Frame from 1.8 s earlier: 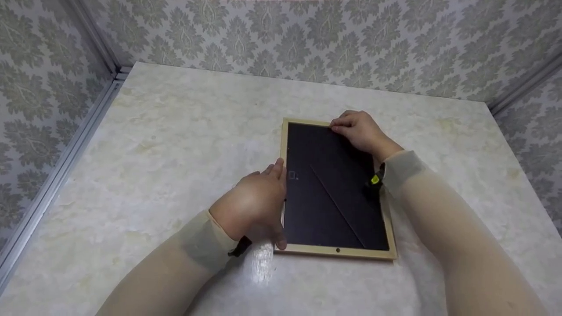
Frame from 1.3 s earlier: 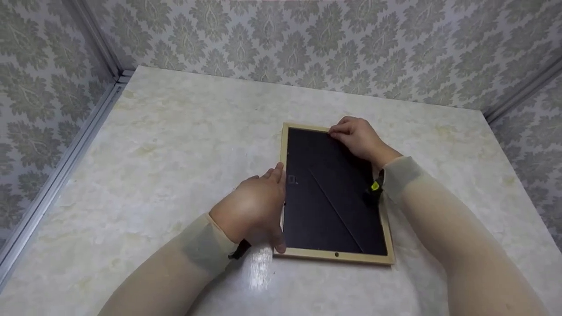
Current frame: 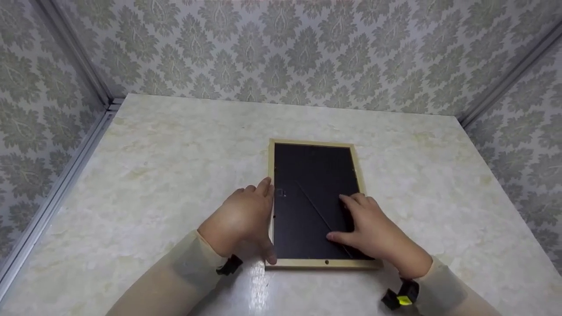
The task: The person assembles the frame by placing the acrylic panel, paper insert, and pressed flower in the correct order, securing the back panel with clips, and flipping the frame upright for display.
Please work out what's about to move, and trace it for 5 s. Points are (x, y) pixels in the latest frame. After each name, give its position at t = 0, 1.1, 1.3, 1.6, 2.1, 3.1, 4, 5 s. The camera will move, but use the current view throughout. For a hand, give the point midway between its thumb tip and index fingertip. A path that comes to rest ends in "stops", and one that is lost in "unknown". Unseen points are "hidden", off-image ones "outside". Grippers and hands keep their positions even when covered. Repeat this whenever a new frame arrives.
wooden picture frame with black back and stand: (319, 201) (322, 201) (322, 198) (328, 185) (328, 180) (324, 171) (312, 141) (307, 122)
left hand: (270, 219) (267, 181) (268, 176) (273, 170) (274, 174) (267, 165) (253, 141) (244, 139)
right hand: (328, 211) (329, 208) (331, 204) (336, 197) (337, 193) (352, 196) (354, 187) (337, 195)

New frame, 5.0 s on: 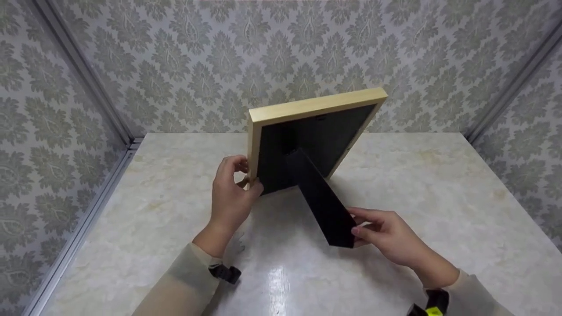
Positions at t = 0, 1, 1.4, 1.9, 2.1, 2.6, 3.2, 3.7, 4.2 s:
wooden picture frame with black back and stand: (306, 150) (309, 161) (309, 161) (310, 160) (310, 158) (309, 157) (319, 156) (327, 163) (325, 165)
left hand: (250, 169) (254, 179) (250, 180) (249, 181) (249, 187) (256, 195) (285, 206) (294, 208) (269, 164)
right hand: (343, 218) (341, 231) (397, 146) (384, 126) (383, 120) (375, 102) (358, 85) (368, 90) (403, 147)

